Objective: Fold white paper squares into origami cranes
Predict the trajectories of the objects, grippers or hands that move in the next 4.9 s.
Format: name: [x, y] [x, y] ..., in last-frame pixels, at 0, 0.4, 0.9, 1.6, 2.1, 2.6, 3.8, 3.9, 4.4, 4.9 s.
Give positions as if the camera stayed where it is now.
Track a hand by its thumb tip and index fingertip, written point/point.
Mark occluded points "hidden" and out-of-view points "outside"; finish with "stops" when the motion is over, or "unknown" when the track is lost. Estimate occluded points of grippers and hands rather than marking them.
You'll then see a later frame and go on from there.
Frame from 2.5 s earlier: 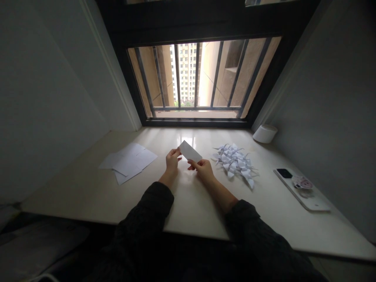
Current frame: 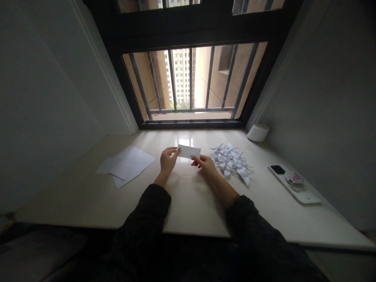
left hand: [180, 149]/[180, 152] [180, 149]/[180, 152] [181, 149]/[183, 154] [185, 154]/[185, 156] [186, 156]/[186, 156] [186, 155]/[186, 154] [194, 159]/[194, 159] [195, 160]/[195, 159] [188, 154]/[186, 147] [189, 155]/[189, 152]
right hand: [193, 156]/[192, 160] [192, 157]/[191, 153] [196, 154]/[194, 160] [199, 151]/[200, 159] [202, 150]/[199, 155] [193, 157]/[193, 160] [194, 155]/[194, 156] [195, 155]/[194, 156] [194, 156]/[193, 155] [189, 161]/[189, 158]

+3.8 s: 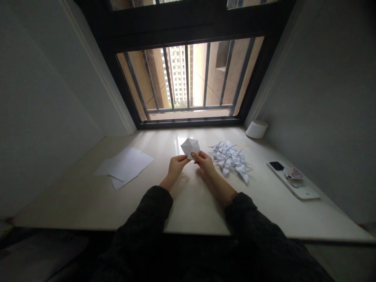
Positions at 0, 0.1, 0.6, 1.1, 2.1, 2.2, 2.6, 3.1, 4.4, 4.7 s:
white origami paper square: [190, 148] [192, 151] [193, 151] [192, 156] [187, 157] [187, 157] [187, 157] [187, 155] [193, 156] [193, 157]
left hand: [192, 158]/[192, 158] [193, 159]/[194, 158] [186, 153]/[185, 146] [187, 154]/[187, 151] [184, 152]/[184, 149] [184, 153]/[185, 149] [186, 152]/[187, 150] [183, 151]/[184, 149] [190, 156]/[189, 151] [190, 157]/[189, 152]
right hand: [193, 154]/[193, 155] [193, 153]/[193, 154] [192, 154]/[191, 154] [188, 160]/[188, 157] [186, 161]/[188, 151] [187, 160]/[188, 151] [189, 158]/[188, 152] [191, 155]/[191, 156] [195, 153]/[194, 149] [196, 153]/[194, 149]

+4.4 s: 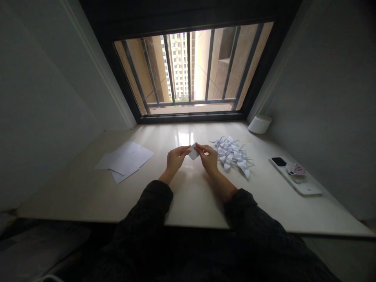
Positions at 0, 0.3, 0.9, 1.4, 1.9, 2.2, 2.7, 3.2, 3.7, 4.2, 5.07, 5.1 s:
left hand: [191, 151]/[190, 146] [190, 152]/[190, 147] [188, 150]/[188, 145] [189, 150]/[188, 145] [188, 151]/[188, 146] [185, 149]/[185, 144] [190, 151]/[189, 147] [193, 153]/[193, 155] stops
right hand: [196, 148]/[195, 144] [197, 148]/[195, 144] [191, 151]/[192, 153] [192, 151]/[193, 154] [192, 151]/[193, 154] [194, 150]/[192, 154] [197, 147]/[195, 149] [196, 147]/[196, 151] [196, 147]/[196, 146] [193, 152]/[193, 153] stops

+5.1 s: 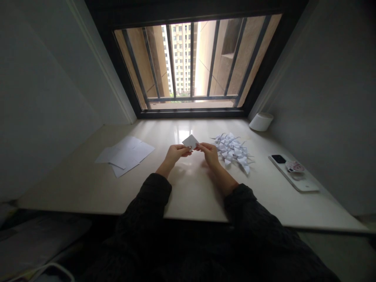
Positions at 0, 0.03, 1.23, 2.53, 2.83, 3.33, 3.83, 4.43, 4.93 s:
left hand: [193, 147]/[192, 149] [193, 147]/[192, 150] [184, 141]/[185, 144] [190, 144]/[190, 147] [186, 142]/[186, 148] [188, 143]/[184, 136] [191, 151]/[190, 141] stops
right hand: [197, 144]/[195, 149] [198, 144]/[195, 149] [188, 150]/[189, 152] [193, 146]/[193, 142] [190, 151]/[191, 140] stops

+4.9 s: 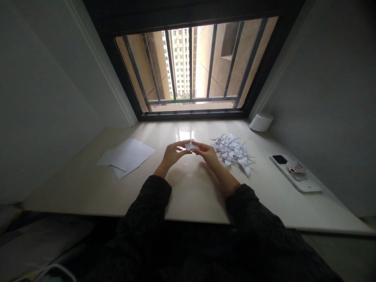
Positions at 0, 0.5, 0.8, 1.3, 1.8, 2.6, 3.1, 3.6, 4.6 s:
left hand: [192, 152]/[191, 142] [189, 147]/[190, 144] stops

